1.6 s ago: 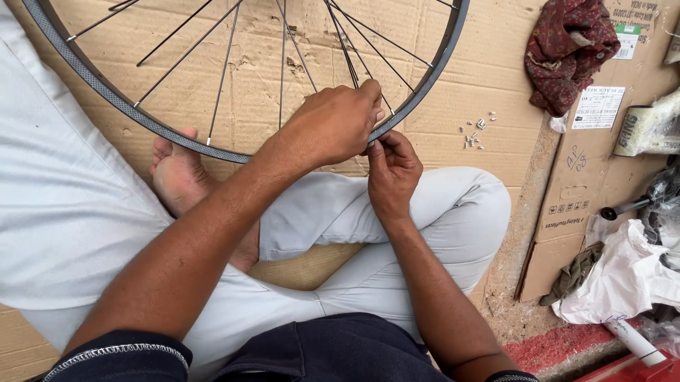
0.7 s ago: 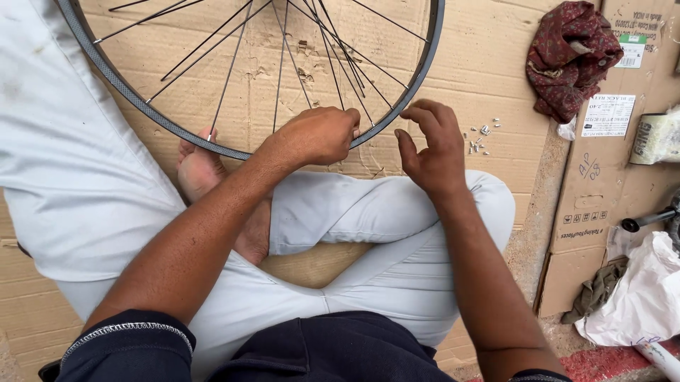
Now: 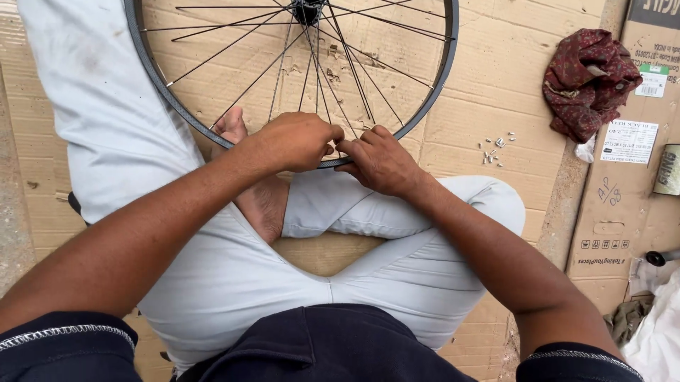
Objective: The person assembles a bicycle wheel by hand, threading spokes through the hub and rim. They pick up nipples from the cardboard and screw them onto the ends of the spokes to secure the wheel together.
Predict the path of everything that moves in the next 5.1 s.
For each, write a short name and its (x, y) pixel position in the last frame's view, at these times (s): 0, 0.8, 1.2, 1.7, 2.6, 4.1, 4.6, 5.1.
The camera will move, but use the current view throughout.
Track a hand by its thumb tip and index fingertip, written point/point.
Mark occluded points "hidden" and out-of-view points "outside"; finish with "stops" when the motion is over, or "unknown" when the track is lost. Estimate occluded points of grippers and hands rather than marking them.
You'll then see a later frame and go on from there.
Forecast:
black spoked bicycle wheel: (303, 32) (295, 44) (290, 51) (295, 46) (297, 29) (287, 19) (278, 24) (271, 60)
left hand: (327, 157)/(331, 151) (264, 163)/(258, 161) (298, 69)/(301, 81) (291, 69)/(299, 77) (305, 76)/(310, 78) (334, 102)/(339, 100) (331, 91)/(338, 85) (334, 89)/(337, 89)
right hand: (336, 174)/(338, 150) (372, 60)/(379, 64) (319, 91)/(321, 92) (307, 45)/(315, 61) (340, 52)/(344, 52) unknown

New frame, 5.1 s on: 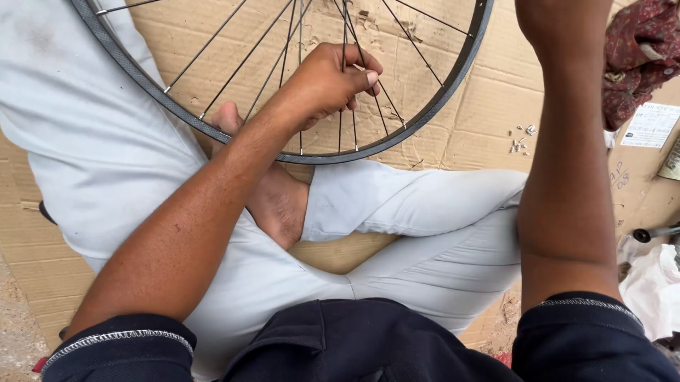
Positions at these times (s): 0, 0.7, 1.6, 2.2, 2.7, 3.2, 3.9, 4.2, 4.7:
black spoked bicycle wheel: (297, 32) (294, 40) outside outside (302, 0) (306, 5) outside outside outside
small silver spoke nipple: hidden (523, 122) (409, 142) (407, 135) (408, 135) hidden hidden hidden hidden
left hand: (375, 76)/(377, 75) (394, 107)/(391, 94) (399, 116)/(399, 102) (408, 120)/(400, 102) (405, 122)/(399, 102) (403, 119)/(390, 96) (398, 123)/(385, 95) (389, 120)/(384, 88) (398, 123)/(390, 92)

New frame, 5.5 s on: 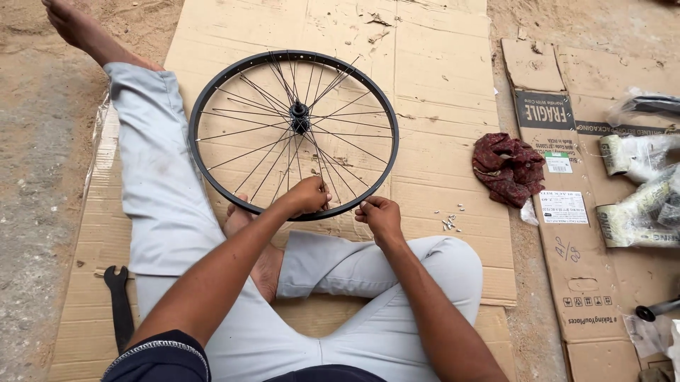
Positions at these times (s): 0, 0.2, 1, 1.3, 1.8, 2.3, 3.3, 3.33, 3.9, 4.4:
black spoked bicycle wheel: (296, 129) (296, 119) (295, 122) (295, 123) (292, 123) (291, 124) (285, 126) stops
small silver spoke nipple: (359, 206) (358, 197) (353, 194) (353, 191) (350, 190) (347, 192) (339, 189) (339, 189) (336, 193) (327, 201)
left hand: (331, 196)/(327, 198) (350, 182)/(346, 180) (352, 186)/(345, 180) (349, 182)/(343, 178) (348, 183)/(341, 178) (345, 187)/(337, 184) (342, 186)/(334, 192) (342, 186)/(332, 195) (338, 189)/(328, 203) (326, 203)/(320, 210)
right hand: (361, 202)/(358, 203) (363, 198)/(362, 195) (352, 195)/(359, 190) (349, 193)/(358, 188) (348, 193)/(359, 189) (345, 195)/(345, 194) (339, 198)/(339, 196) (339, 198)/(338, 196) (334, 202)/(334, 201) (352, 199)/(348, 183)

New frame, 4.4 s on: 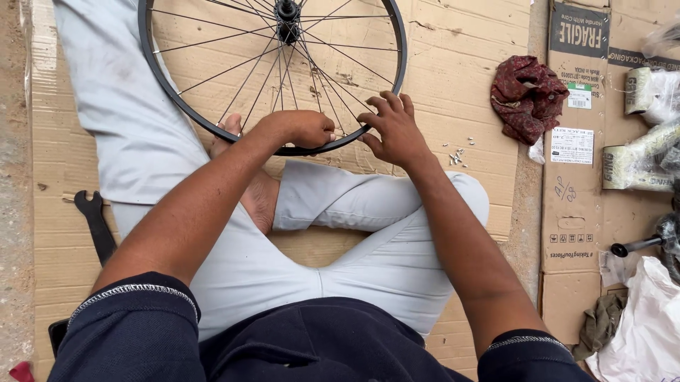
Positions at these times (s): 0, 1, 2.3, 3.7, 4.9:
black spoked bicycle wheel: (284, 34) (290, 44) (286, 45) (312, 56) (292, 60)
small silver spoke nipple: (334, 135) (350, 132) (353, 129) hidden hidden
left hand: (333, 138)/(325, 145) (353, 122)/(349, 130) (355, 125)/(344, 138) (327, 108)/(313, 116) (342, 97)/(343, 93)
right hand: (364, 136)/(363, 115) (355, 137)/(356, 134) (349, 141)/(348, 139) (361, 74)/(366, 60) (395, 135)/(393, 123)

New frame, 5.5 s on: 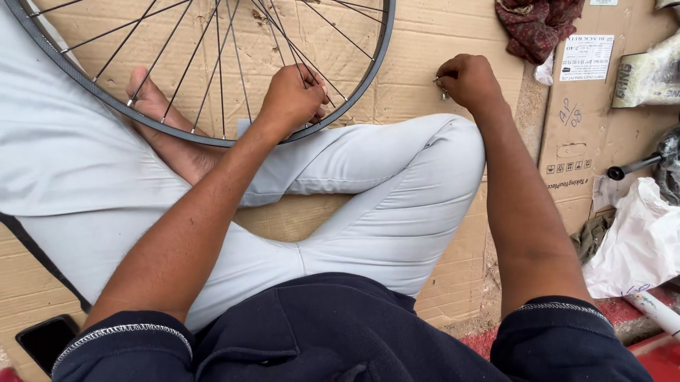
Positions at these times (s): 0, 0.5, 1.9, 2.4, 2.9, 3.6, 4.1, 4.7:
black spoked bicycle wheel: (212, 32) (216, 22) outside outside (208, 1) outside outside outside
small silver spoke nipple: (437, 81) (435, 89) (331, 95) (331, 95) (336, 95) hidden hidden hidden
small silver spoke nipple: hidden hidden hidden hidden hidden hidden (463, 91) (475, 66)
left hand: (322, 88)/(322, 91) (328, 103)/(318, 83) (316, 70)/(306, 46) (318, 77)/(308, 49) (323, 80)/(310, 48) (332, 79)/(311, 51) (332, 79)/(311, 51) (289, 89)/(263, 72)
right hand: (441, 81)/(441, 74) (436, 87)/(434, 81) (331, 94)/(343, 90) (332, 96)/(341, 92) (338, 91)/(336, 88) (477, 70)/(481, 64) (471, 79)/(471, 77) (477, 67)/(474, 58)

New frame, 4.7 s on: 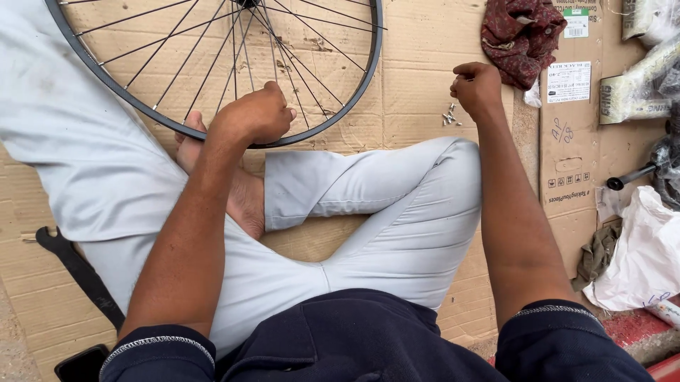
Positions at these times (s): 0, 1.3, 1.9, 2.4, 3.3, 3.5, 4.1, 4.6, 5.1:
black spoked bicycle wheel: (234, 27) (242, 38) (248, 56) (244, 53) (248, 48) (247, 49) (246, 45) stops
small silver spoke nipple: (456, 81) (344, 127) (337, 128) (334, 123) (332, 121) (332, 119) (331, 118) stops
left hand: (291, 113)/(267, 101) (330, 93)/(326, 89) (332, 100)/(327, 95) (332, 101)/(326, 95) (331, 102)/(324, 101) (330, 102)/(322, 101) (329, 103)/(318, 90) (329, 104)/(320, 96) (323, 102)/(321, 108)
right hand: (457, 81)/(453, 74) (344, 128)/(346, 121) (336, 126)/(348, 121) (333, 127)/(346, 119) (334, 125)/(334, 122) stops

